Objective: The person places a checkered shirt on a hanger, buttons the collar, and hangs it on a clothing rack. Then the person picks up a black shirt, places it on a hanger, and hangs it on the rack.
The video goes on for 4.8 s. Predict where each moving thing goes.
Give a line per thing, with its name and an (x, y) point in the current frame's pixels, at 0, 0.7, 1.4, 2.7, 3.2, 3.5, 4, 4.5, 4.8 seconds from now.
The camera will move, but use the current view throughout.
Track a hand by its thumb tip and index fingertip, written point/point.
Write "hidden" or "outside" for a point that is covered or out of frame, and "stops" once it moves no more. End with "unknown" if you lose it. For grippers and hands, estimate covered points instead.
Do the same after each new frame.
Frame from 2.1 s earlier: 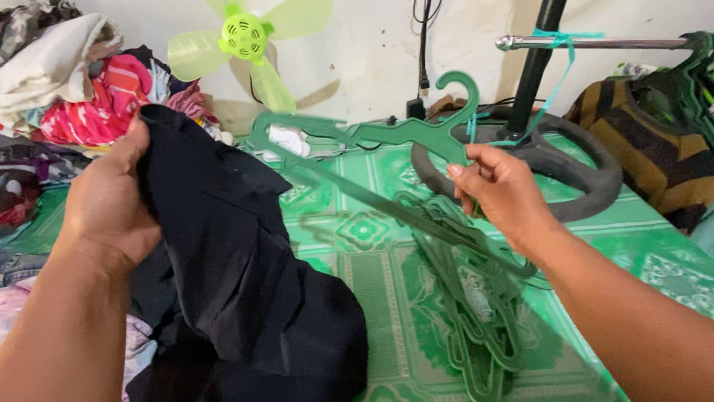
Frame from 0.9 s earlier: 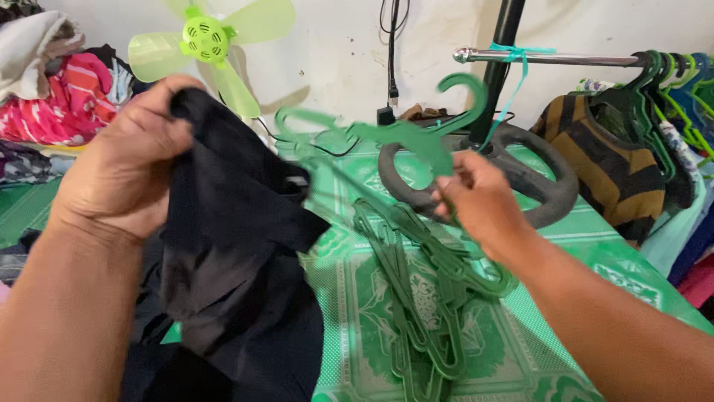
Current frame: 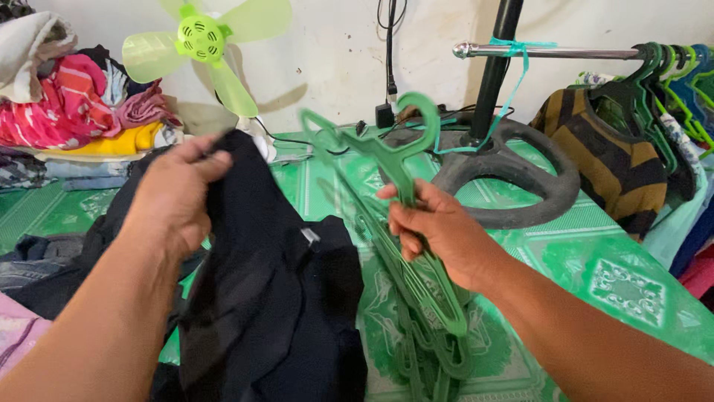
black garment: (268, 285) (291, 289) (325, 272) (369, 299) (379, 279) (354, 235) (366, 217) (338, 210) (325, 210)
green plastic hanger: (385, 184) (312, 203) (299, 266) (343, 306) (352, 297) (299, 214) (337, 230) (263, 183) (258, 153)
left hand: (229, 155)/(231, 137) (265, 142)/(278, 147) (309, 164)/(309, 184) (361, 338)/(357, 351) (365, 308)/(378, 313) (296, 202)/(295, 215) (329, 224)/(317, 213) (251, 175)/(247, 182) (240, 149)/(234, 156)
right hand: (395, 212)/(384, 203) (360, 258)/(339, 227) (365, 189)/(378, 179) (406, 239)/(400, 224) (402, 167)/(394, 178) (424, 149)/(409, 127) (403, 121)/(400, 126) (489, 106)/(448, 125) (452, 187)/(438, 182)

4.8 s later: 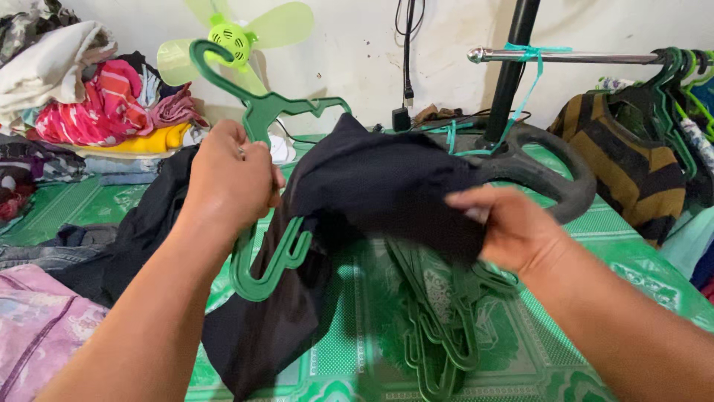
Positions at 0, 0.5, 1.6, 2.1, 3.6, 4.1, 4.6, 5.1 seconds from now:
black garment: (340, 207) (336, 205) (339, 225) (249, 193) (338, 217) (366, 229) (394, 201) (357, 208)
green plastic hanger: (279, 151) (285, 149) (285, 157) (283, 111) (396, 53) (389, 51) (315, 30) (382, 31)
left hand: (263, 146)/(257, 153) (272, 142)/(271, 147) (277, 153)/(277, 156) (302, 112)/(277, 116) (154, 106)/(166, 119) (219, 98)/(235, 115) (169, 94)/(181, 104) (225, 59)/(236, 79)
right hand: (464, 187)/(450, 182) (420, 197)/(413, 190) (394, 110)/(373, 125) (359, 126)/(338, 185) (520, 135)/(513, 127) (535, 107)/(512, 110) (538, 109)/(509, 126) (381, 151)/(415, 123)

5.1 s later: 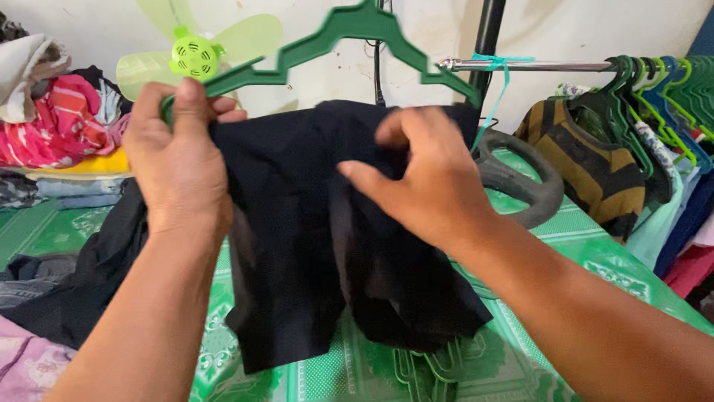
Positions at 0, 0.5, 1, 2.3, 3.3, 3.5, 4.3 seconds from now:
black garment: (335, 223) (376, 225) (355, 225) (361, 244) (319, 215) (321, 199) (393, 194)
green plastic hanger: (351, 47) (421, 40) (477, 92) (365, 62) (271, 29) (257, 25) (442, 52)
left hand: (190, 77)/(203, 96) (247, 117)/(244, 140) (237, 110)/(221, 134) (246, 132)/(231, 132) (137, 98)/(131, 109) (133, 93)/(127, 108) (352, 168)/(345, 144)
right hand: (356, 165)/(388, 136) (375, 133)/(376, 97) (402, 149)/(405, 129) (473, 134)/(485, 142) (476, 185)/(472, 181) (483, 163)/(491, 147) (445, 93)/(424, 29)

